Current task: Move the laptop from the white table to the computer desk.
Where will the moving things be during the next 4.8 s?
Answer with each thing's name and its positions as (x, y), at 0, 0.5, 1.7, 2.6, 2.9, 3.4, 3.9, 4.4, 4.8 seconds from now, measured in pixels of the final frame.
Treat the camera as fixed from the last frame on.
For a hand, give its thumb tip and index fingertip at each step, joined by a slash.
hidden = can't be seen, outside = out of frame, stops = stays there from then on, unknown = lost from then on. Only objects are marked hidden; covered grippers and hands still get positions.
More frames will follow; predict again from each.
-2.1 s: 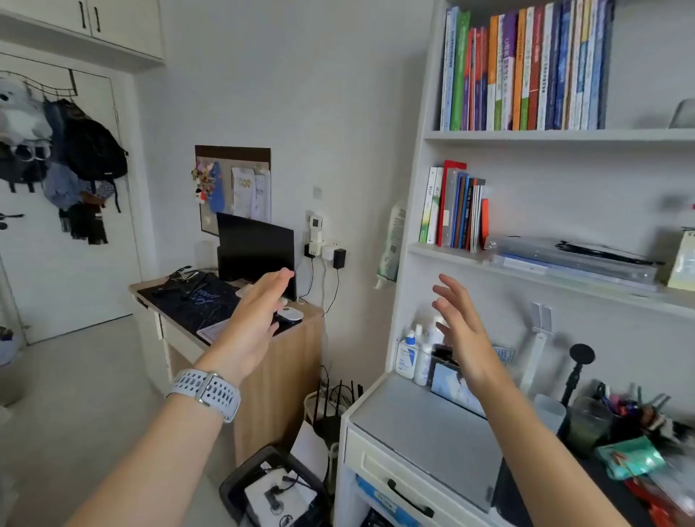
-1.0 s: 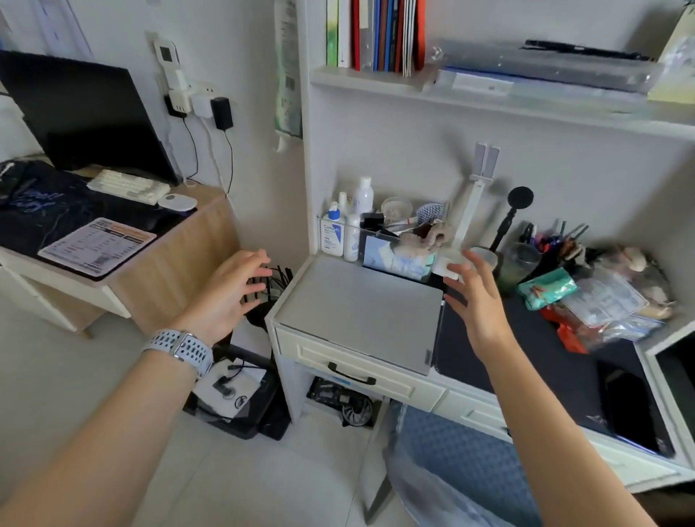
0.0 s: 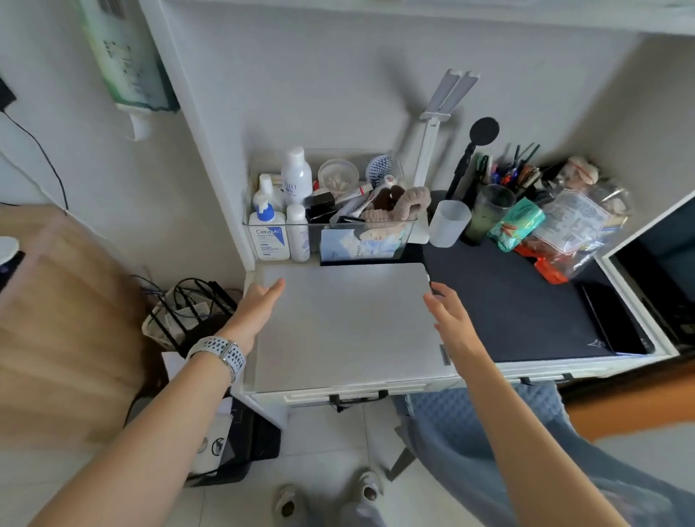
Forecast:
silver laptop: (347, 324) (349, 324) (341, 288) outside hidden hidden hidden hidden hidden
left hand: (281, 279)/(280, 294) (274, 308)/(248, 310) (229, 277)/(233, 275) outside unknown
right hand: (425, 293)/(430, 284) (418, 308)/(432, 314) (433, 285)/(446, 277) (195, 289)/(203, 270) outside unknown

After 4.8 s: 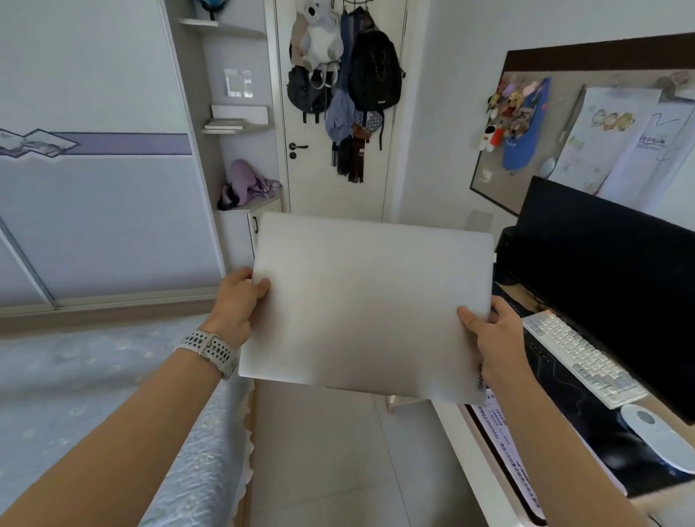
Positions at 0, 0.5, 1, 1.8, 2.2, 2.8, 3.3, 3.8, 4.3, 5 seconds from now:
silver laptop: (369, 306) (376, 240) (372, 221) (430, 213) (453, 217) (455, 237) (450, 261) (446, 270) (446, 274) (445, 280)
left hand: (266, 283)/(271, 278) (300, 222)/(304, 218) (312, 203)/(315, 199) (389, 191)/(391, 189) (415, 195)/(418, 192) (420, 215)/(424, 212) (415, 236)/(420, 232) (413, 243)/(419, 240) (413, 248)/(418, 242) (412, 253)/(415, 252)
right hand: (460, 309)/(467, 300) (441, 235)/(447, 227) (423, 216)/(429, 210) (470, 216)/(477, 214) (491, 218)/(499, 218) (486, 240)/(492, 239) (480, 264)/(486, 263) (476, 272)/(482, 268) (475, 276)/(481, 273) (477, 280)/(483, 280)

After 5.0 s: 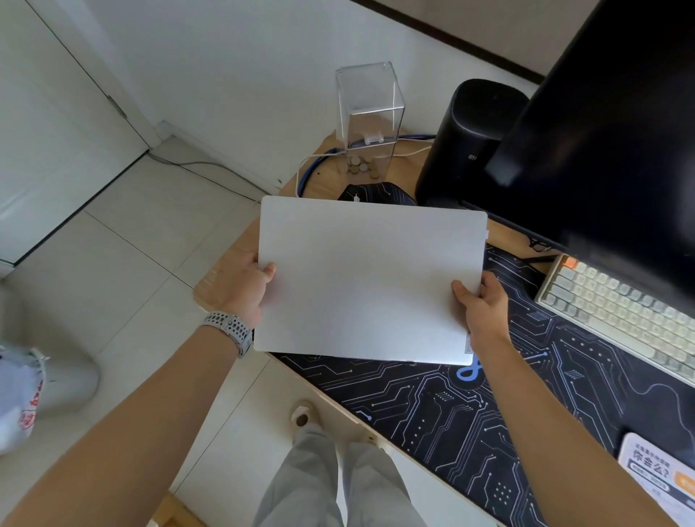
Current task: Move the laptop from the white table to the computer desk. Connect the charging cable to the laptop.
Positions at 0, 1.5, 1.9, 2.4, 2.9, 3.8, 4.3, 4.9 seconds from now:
white charging cable: (313, 158) (313, 158) (313, 158) (313, 158) (313, 158) (313, 158) (302, 198) (279, 168)
left hand: (272, 265)/(274, 258) (279, 242)/(274, 252) (212, 93)/(206, 109) (219, 80)/(213, 91) (252, 112)/(248, 116) (322, 166)/(325, 170) (325, 175)/(329, 183) (328, 168)/(332, 172)
right hand: (455, 285)/(462, 273) (447, 262)/(485, 245) (463, 155)/(526, 98) (457, 121)/(511, 53) (367, 140)/(401, 96) (373, 172)/(374, 173) (351, 208)/(360, 207) (325, 174)/(340, 184)

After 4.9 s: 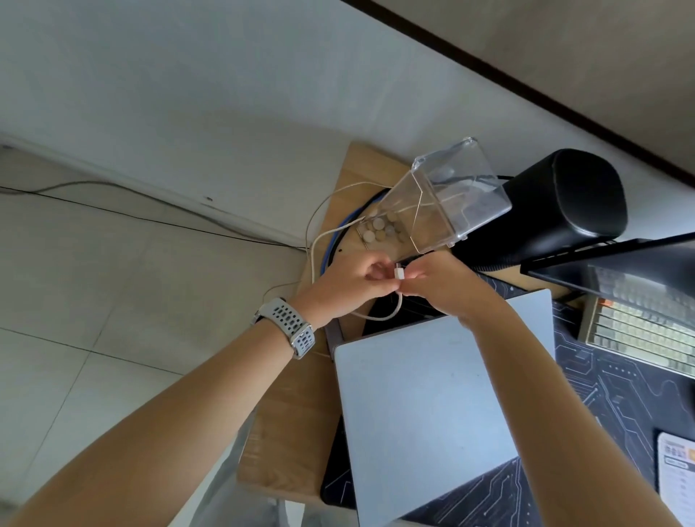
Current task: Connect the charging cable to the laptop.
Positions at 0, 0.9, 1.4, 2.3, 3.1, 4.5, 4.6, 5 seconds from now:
white charging cable: (353, 313) (275, 317) (255, 346) (262, 338) (263, 333) (277, 318) (276, 318) (314, 323)
left hand: (399, 282)/(399, 281) (301, 348)/(290, 373) (303, 361)/(300, 384) (318, 375)/(311, 395) (317, 373)/(312, 393) (332, 363)/(318, 388) (334, 362)/(326, 382) (302, 344)/(302, 347)
right hand: (391, 284)/(416, 297) (355, 326)/(343, 325) (338, 352)/(327, 339) (331, 355)/(320, 350) (331, 355)/(321, 353) (341, 351)/(328, 353) (341, 351)/(329, 353) (356, 334)/(345, 332)

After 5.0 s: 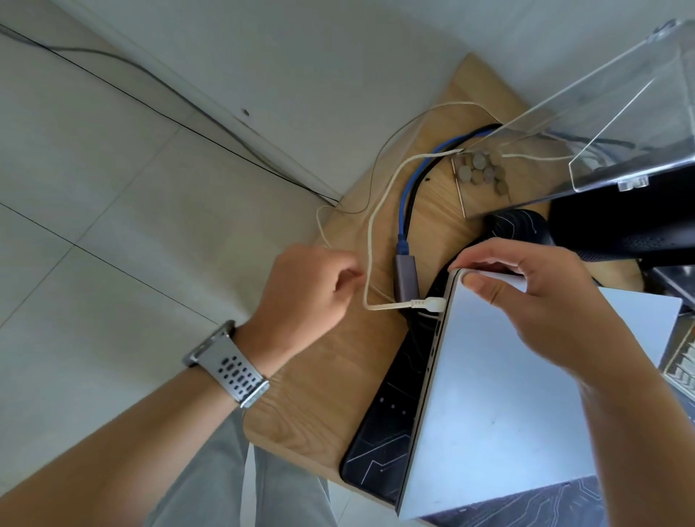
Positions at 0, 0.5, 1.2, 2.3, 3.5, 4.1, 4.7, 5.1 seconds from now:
gray Ethernet adapter with blue cable: (406, 277) (409, 273) (383, 297) (373, 223) (371, 229) (387, 224) (390, 202) (370, 224)
thick black cable: (419, 179) (419, 179) (419, 179) (419, 179) (403, 268) (410, 244) (447, 200) (411, 222)
left hand: (367, 276)/(364, 280) (399, 318)/(419, 276) (353, 304)/(380, 304) (370, 216)/(387, 215) (359, 228)/(394, 224) (422, 266)/(409, 201) (454, 302)/(450, 189) (381, 230)/(397, 180)
right hand: (459, 276)/(446, 269) (455, 277)/(444, 272) (452, 283)/(440, 278) (452, 286)/(442, 284) (442, 299)/(457, 307) (442, 287)/(455, 300) (485, 221)/(493, 243) (455, 237)/(449, 256)

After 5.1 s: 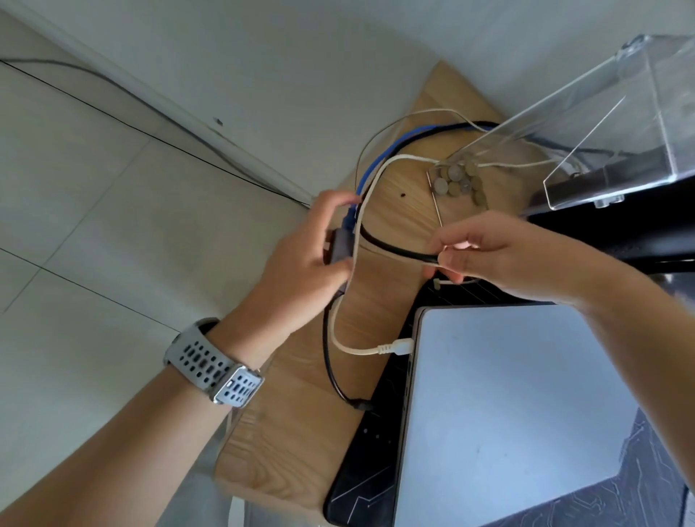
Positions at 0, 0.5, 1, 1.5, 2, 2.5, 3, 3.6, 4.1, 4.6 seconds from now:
gray Ethernet adapter with blue cable: (341, 252) (296, 187) (286, 189) (248, 253) (272, 313) (283, 305) (287, 292) (298, 282) stops
thick black cable: (386, 246) (349, 248) (362, 267) stops
left hand: (354, 256)/(367, 204) (309, 193)/(326, 166) (302, 202)/(327, 181) (256, 263)/(279, 254) (289, 456)/(279, 447) (347, 403)/(336, 423) (369, 381)/(360, 397) (369, 378)/(359, 394) (369, 372)/(362, 386) (370, 372)/(362, 388)
right hand: (431, 260)/(426, 281) (388, 285)/(374, 282) (310, 421)/(292, 388) (272, 402)/(257, 388) (279, 444)/(269, 440) (465, 340)/(469, 288) (440, 340)/(439, 299) (440, 334)/(440, 302) stops

